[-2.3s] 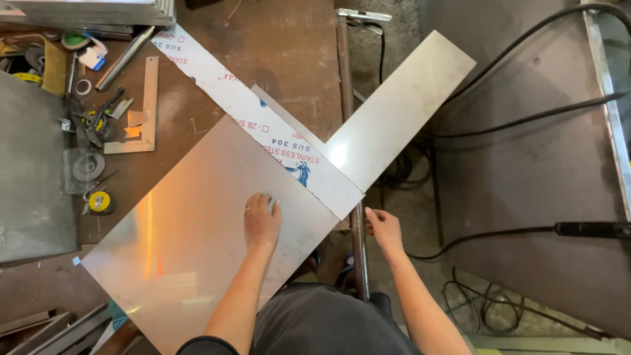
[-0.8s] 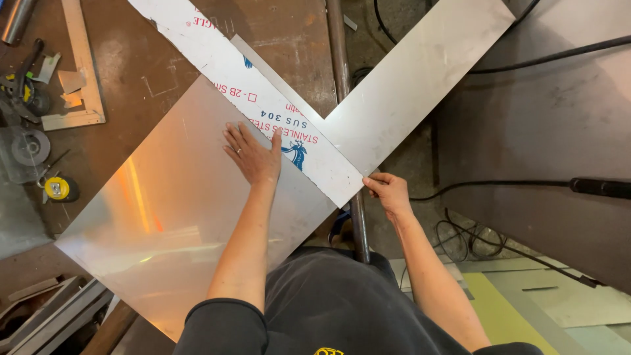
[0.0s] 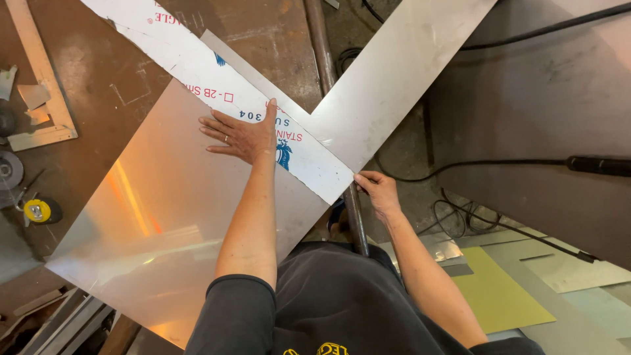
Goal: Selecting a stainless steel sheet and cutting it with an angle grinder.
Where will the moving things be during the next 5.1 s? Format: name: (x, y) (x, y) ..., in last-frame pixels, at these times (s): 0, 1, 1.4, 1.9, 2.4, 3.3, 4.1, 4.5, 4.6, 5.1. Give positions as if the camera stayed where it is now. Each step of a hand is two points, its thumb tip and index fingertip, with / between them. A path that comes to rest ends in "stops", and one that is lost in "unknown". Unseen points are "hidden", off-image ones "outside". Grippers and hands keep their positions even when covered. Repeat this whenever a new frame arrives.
steel strip with white printed film: (225, 91) (230, 73) (258, 58) stops
left hand: (276, 104)/(208, 114) (279, 113)/(225, 109) (282, 96)/(284, 89) (313, 72)/(330, 78) (322, 70)/(343, 86) (465, 110)/(461, 96) (379, 153)/(370, 140) (327, 137)/(311, 120) (324, 142)/(305, 116) (316, 151)/(290, 118)
right hand: (355, 178)/(355, 176) (370, 176)/(372, 180) (514, 103)/(507, 96) (585, 72)/(538, 73) (554, 72)/(506, 76) (566, 62)/(498, 82) outside (406, 146)/(394, 148) (472, 79)/(452, 86) (454, 122)/(436, 122)

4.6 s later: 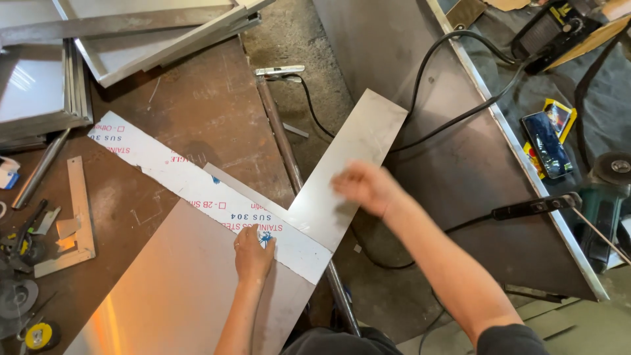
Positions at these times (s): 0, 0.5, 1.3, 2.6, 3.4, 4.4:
left hand: (275, 241)/(256, 226) (273, 251)/(245, 231) (259, 218)/(264, 214) (286, 261)/(259, 231) (285, 261)/(258, 231) (287, 267)/(257, 239)
right hand: (351, 169)/(344, 176) (354, 198)/(346, 201) (370, 198)/(359, 200) (331, 248)/(333, 246) (378, 296)/(382, 304) (318, 226)/(300, 211)

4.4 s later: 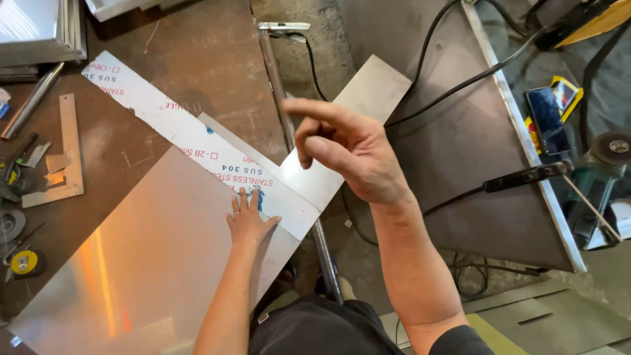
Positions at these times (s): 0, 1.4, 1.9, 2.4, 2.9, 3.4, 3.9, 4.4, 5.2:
steel strip with white printed film: (202, 146) (190, 160) (188, 162) (190, 162) (192, 165) (190, 167) (189, 164) (199, 155) (203, 152)
left hand: (279, 221)/(253, 190) (242, 172)/(193, 174) (243, 173)/(192, 174) (244, 172)/(195, 176) (243, 176)/(195, 179) (242, 176)/(198, 179) (245, 176)/(202, 179) (246, 166)/(202, 170) (242, 158)/(196, 160)
right hand: (314, 145)/(298, 132) (323, 225)/(323, 228) (324, 221)/(324, 222) (325, 223)/(326, 224) (325, 224)/(325, 227) (323, 222)/(322, 226) (325, 226)/(324, 229) (332, 222)/(332, 225) (341, 220)/(341, 222)

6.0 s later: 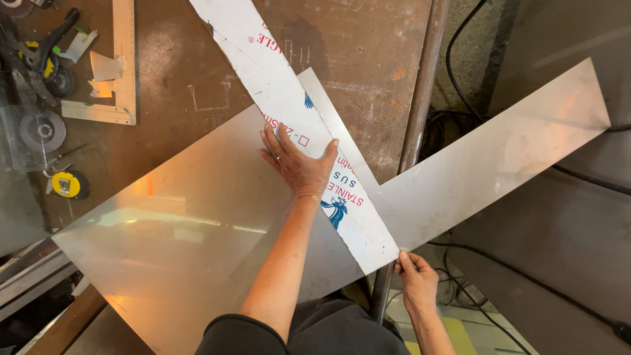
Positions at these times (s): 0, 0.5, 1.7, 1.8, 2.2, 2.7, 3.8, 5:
steel strip with white printed film: (290, 113) (284, 108) (285, 95) (289, 101) (325, 131) (345, 146) (338, 148) (338, 148)
left hand: (336, 143)/(279, 122) (274, 104)/(245, 97) (277, 100)/(253, 91) (279, 103)/(254, 92) (381, 225)/(370, 189) (378, 229)/(367, 190) (371, 212)/(363, 169) (391, 259)/(390, 236)
right hand: (404, 254)/(401, 254) (403, 251)/(400, 250) (400, 253)/(396, 253) (399, 252)/(395, 252) (390, 240)/(387, 240) (390, 231)/(384, 232) (362, 338)/(361, 337) outside

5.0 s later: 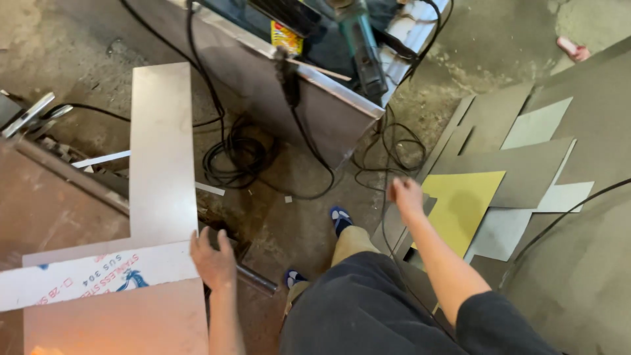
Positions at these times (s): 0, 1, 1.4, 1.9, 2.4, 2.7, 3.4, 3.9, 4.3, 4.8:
steel strip with white printed film: (35, 286) (35, 286) (35, 286) (35, 286) (35, 286) (96, 266) (86, 268) (77, 276) (82, 274) (83, 279)
left hand: (223, 232)/(205, 228) (282, 221)/(271, 222) (263, 223)/(257, 221) (223, 269)/(211, 270) (224, 265)/(178, 264) (233, 256)/(207, 231) (231, 255)/(209, 230) (209, 266)/(185, 236) (169, 279)/(136, 253) (165, 282)/(134, 254)
right hand: (394, 179)/(392, 183) (396, 201)/(397, 200) (371, 187)/(366, 183) (339, 193)/(338, 193) (264, 209)/(266, 201) (266, 207)/(268, 209) (265, 206)/(267, 209) (278, 204)/(283, 207) (287, 203)/(290, 205) (290, 204)/(293, 207)

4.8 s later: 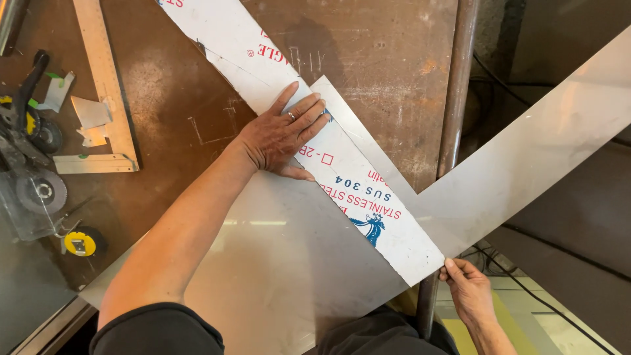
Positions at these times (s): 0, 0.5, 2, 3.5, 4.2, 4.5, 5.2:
steel strip with white printed film: (304, 126) (306, 126) (442, 269) stops
left hand: (311, 183)/(324, 114) (310, 185)/(326, 116) (307, 274)/(306, 254) (407, 341)/(402, 325) (436, 353)/(430, 335) outside/(436, 342) outside/(400, 339)
right hand: (451, 263)/(446, 263) (450, 266)/(444, 265) outside outside outside outside outside

